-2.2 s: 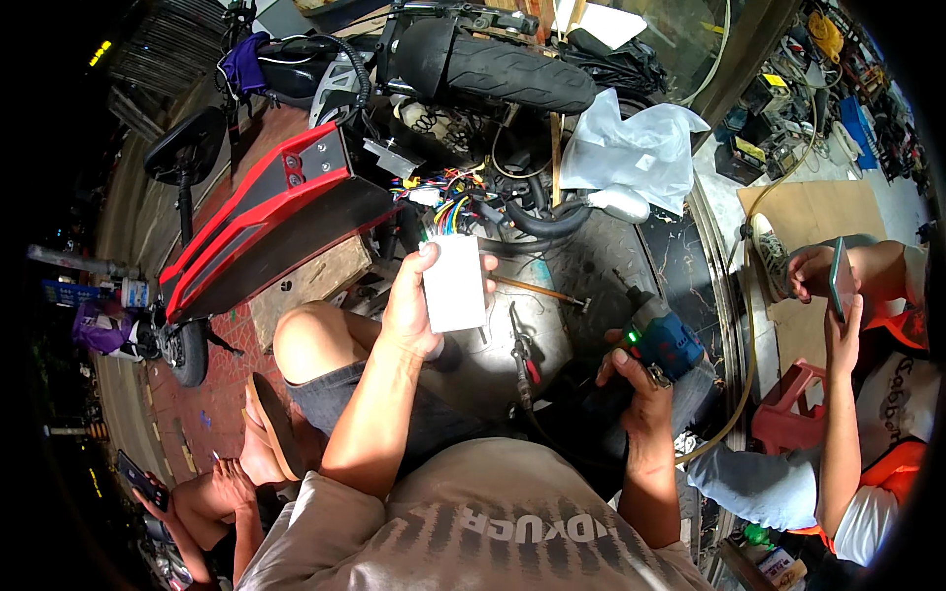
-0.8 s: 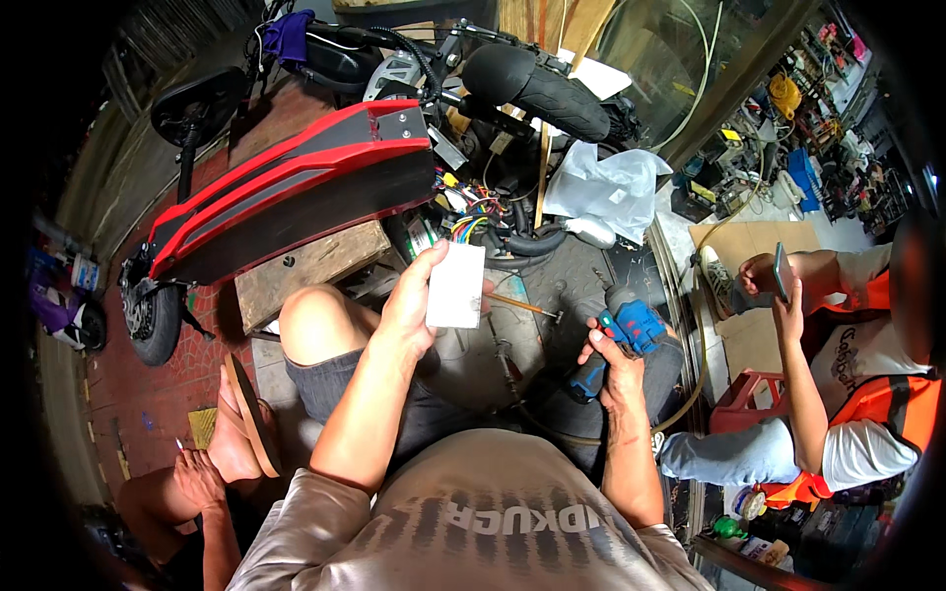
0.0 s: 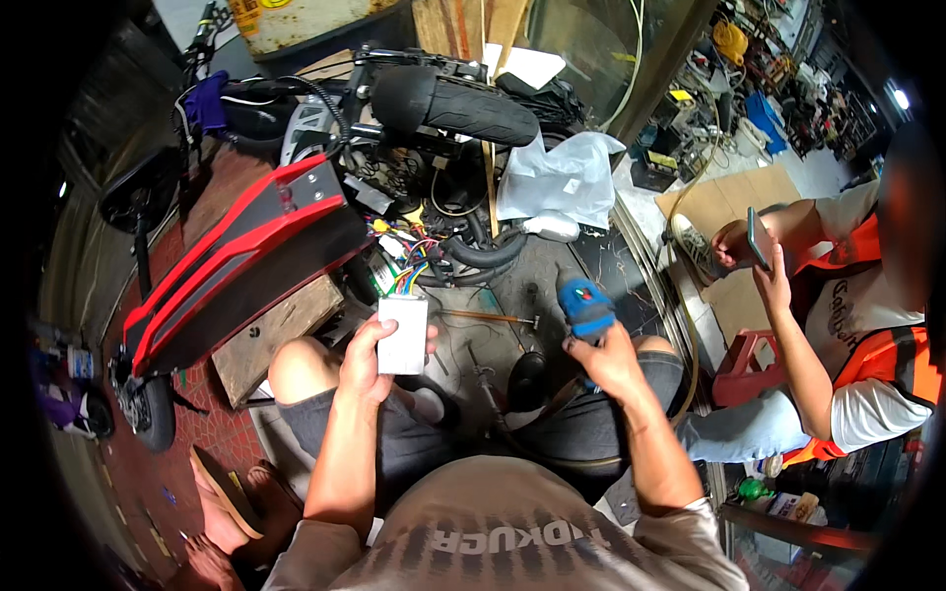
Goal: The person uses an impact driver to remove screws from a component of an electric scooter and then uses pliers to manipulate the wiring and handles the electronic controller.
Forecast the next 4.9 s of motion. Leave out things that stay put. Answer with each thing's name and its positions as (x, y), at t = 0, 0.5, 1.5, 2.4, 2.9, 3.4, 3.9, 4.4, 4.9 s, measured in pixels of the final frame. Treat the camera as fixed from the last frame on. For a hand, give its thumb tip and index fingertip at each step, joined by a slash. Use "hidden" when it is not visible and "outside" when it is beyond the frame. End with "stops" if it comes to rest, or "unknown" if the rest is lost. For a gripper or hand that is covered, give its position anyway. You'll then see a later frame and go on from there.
silver controller box with colored wires: (402, 335) (420, 336) (425, 346) (432, 307) (431, 337) (418, 363) (419, 327) (445, 253) (444, 273)
blue cordless impact driver: (587, 315) (552, 303) (558, 298) stops
left hand: (384, 320)/(411, 309) (402, 306)/(420, 304) (423, 322)/(415, 305) (390, 256)/(402, 226) (348, 234)/(353, 220) (335, 172)/(343, 161) (325, 178)/(340, 162) (324, 177)/(341, 165) (332, 178)/(347, 165)
right hand: (562, 343)/(570, 320) (572, 308)/(575, 290) (442, 314)/(425, 306) (444, 308)/(445, 308) (444, 334)/(433, 332) (444, 365)/(416, 357) (440, 325)/(412, 315) (448, 226)/(430, 222) (441, 273)/(434, 260)

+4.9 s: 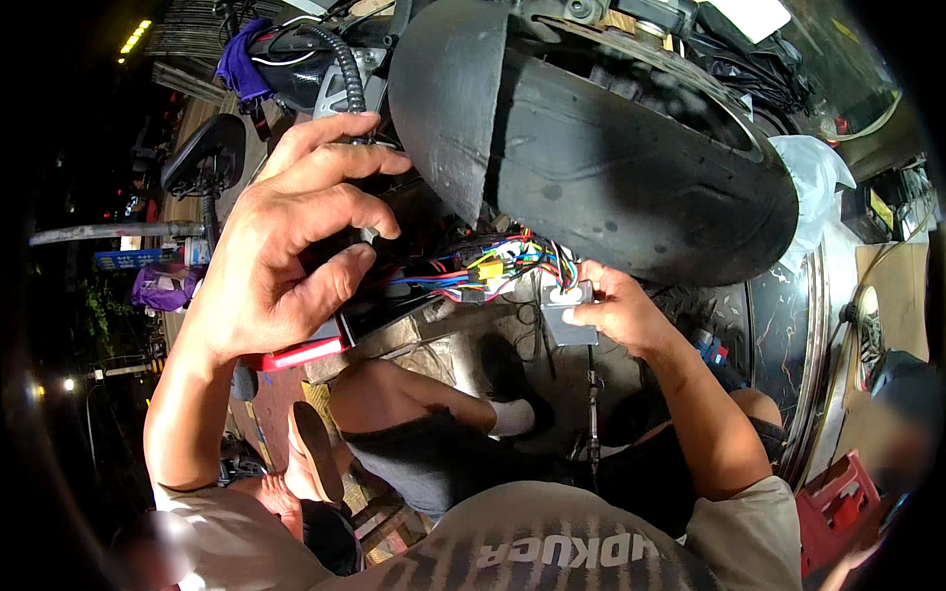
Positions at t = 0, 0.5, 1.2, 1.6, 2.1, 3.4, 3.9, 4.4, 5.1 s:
left hand: (348, 262)/(373, 230) (346, 269)/(362, 235) (332, 275)/(343, 249) (324, 278)/(337, 253) (320, 279)/(338, 254) (334, 282)/(347, 257) (336, 288)/(351, 261) (341, 287)/(353, 259) (342, 279)/(345, 250)
right hand: (565, 314)/(561, 290) (490, 372)/(479, 327) (402, 352)/(403, 276) (373, 344)/(388, 289) (378, 355)/(370, 292) (475, 382)/(466, 315) (470, 231)/(489, 224) (498, 197)/(444, 219) (520, 297)/(481, 256)

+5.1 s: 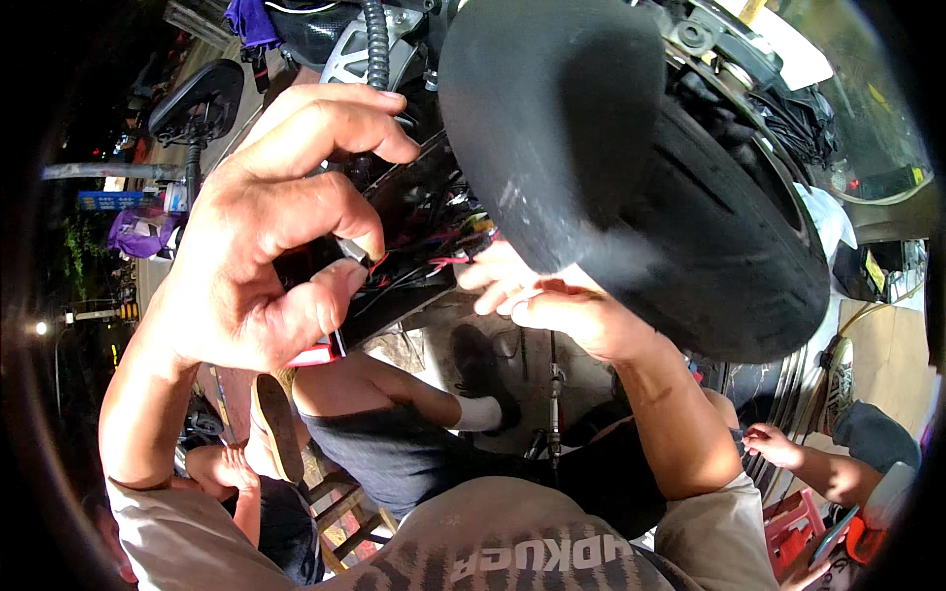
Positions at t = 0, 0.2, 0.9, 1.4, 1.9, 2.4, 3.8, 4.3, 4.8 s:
metal air blow gun with hose: (556, 384) (556, 384) (557, 387) (652, 459) (610, 423) (507, 406) (599, 367) (614, 387) (545, 467)
left hand: (336, 276)/(343, 243) (336, 277)/(344, 239) (385, 225)/(379, 202) (435, 202)/(428, 188) (440, 202)/(442, 185) (433, 203)/(429, 190) stops
right hand: (519, 308)/(483, 256) (534, 329)/(517, 309) (544, 400)/(555, 383) (670, 450)/(669, 444) (638, 411)/(679, 423) (559, 390)/(639, 381) (626, 373)/(710, 332) (643, 397)/(711, 359) (619, 464)/(657, 453)

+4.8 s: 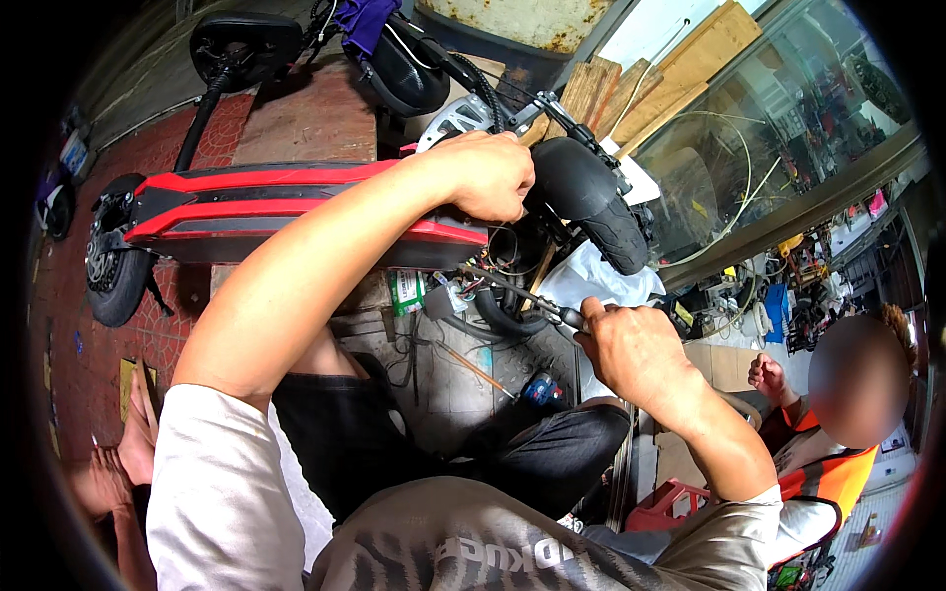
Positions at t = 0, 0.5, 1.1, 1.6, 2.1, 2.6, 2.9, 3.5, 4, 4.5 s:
metal air blow gun with hose: (566, 318) (585, 296) (577, 297) (554, 306) (510, 291) (490, 300) (479, 287) (488, 278) (491, 274) (522, 295)
left hand: (505, 203)/(499, 201) (505, 205)/(498, 202) (503, 202)/(496, 193) (488, 198)/(492, 188) (483, 205)/(489, 190) (484, 210)/(489, 196) (478, 210)/(488, 196) (471, 207)/(486, 195) (471, 206)/(484, 193) (481, 202)/(488, 190)
right hand: (584, 335)/(601, 321) (583, 314)/(594, 321) (573, 298)/(589, 318) (564, 317)/(576, 327) (523, 301)/(527, 309) (488, 313)/(502, 306) (479, 300)/(489, 295) (498, 294)/(501, 288) (501, 291)/(504, 296) (535, 308)/(534, 312)

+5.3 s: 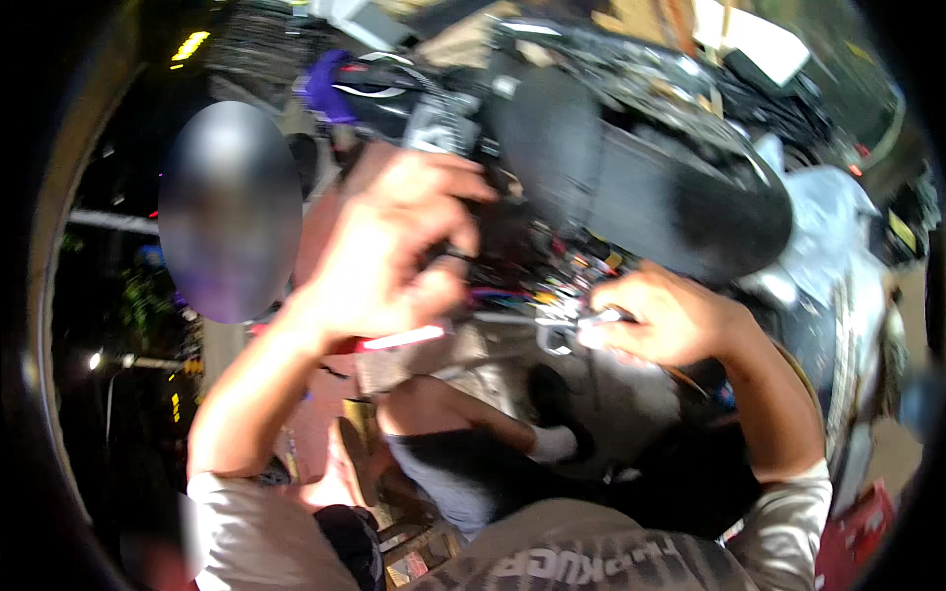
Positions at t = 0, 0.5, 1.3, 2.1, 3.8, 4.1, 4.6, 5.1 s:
metal air blow gun with hose: (576, 322) (566, 315) (631, 301) (568, 303) (825, 382) (822, 400) (806, 401) (806, 401)
left hand: (444, 273)/(448, 247) (448, 278)/(449, 255) (430, 271)/(442, 250) (427, 279)/(441, 253) (480, 261)/(482, 231) (478, 265)/(492, 229) (458, 269)/(457, 234) (463, 275)/(464, 236)
right hand: (589, 339)/(612, 340) (576, 334)/(599, 313) (642, 317)/(663, 293) (595, 314)/(607, 286) (816, 391)/(819, 395) (833, 381)/(838, 385) (612, 336)/(617, 303) (568, 340)/(566, 292)

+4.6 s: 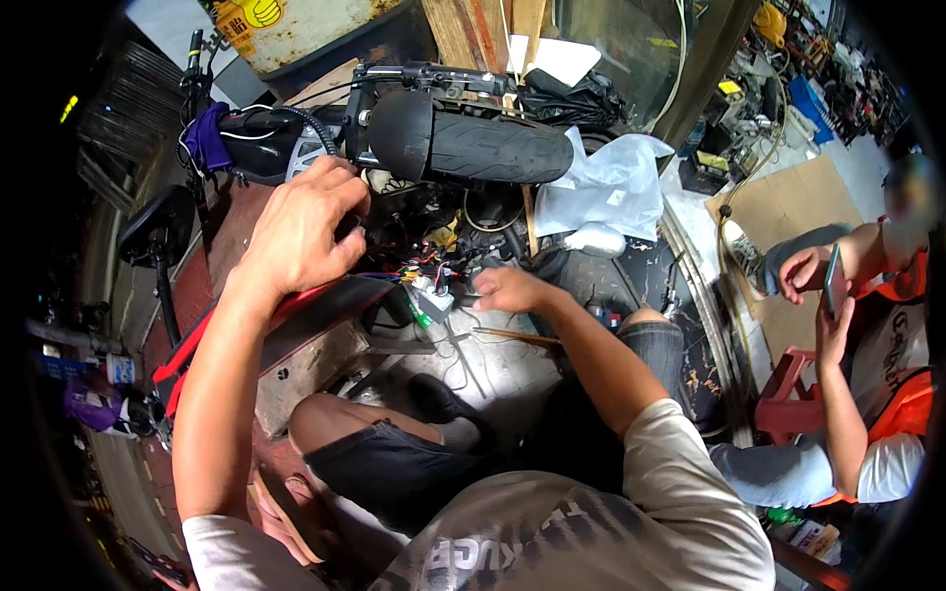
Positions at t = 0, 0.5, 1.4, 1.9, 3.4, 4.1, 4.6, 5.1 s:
silver controller box with colored wires: (461, 318) (439, 297) (439, 400) (440, 395) (479, 313) (497, 335) (503, 331) (498, 320)
right hand: (478, 312)/(475, 288) (441, 326)/(429, 290) (460, 369)/(423, 370) (463, 367)/(422, 369) (522, 264)/(451, 278) (485, 309)/(464, 312) (530, 364)/(465, 316) (506, 301)/(465, 322)

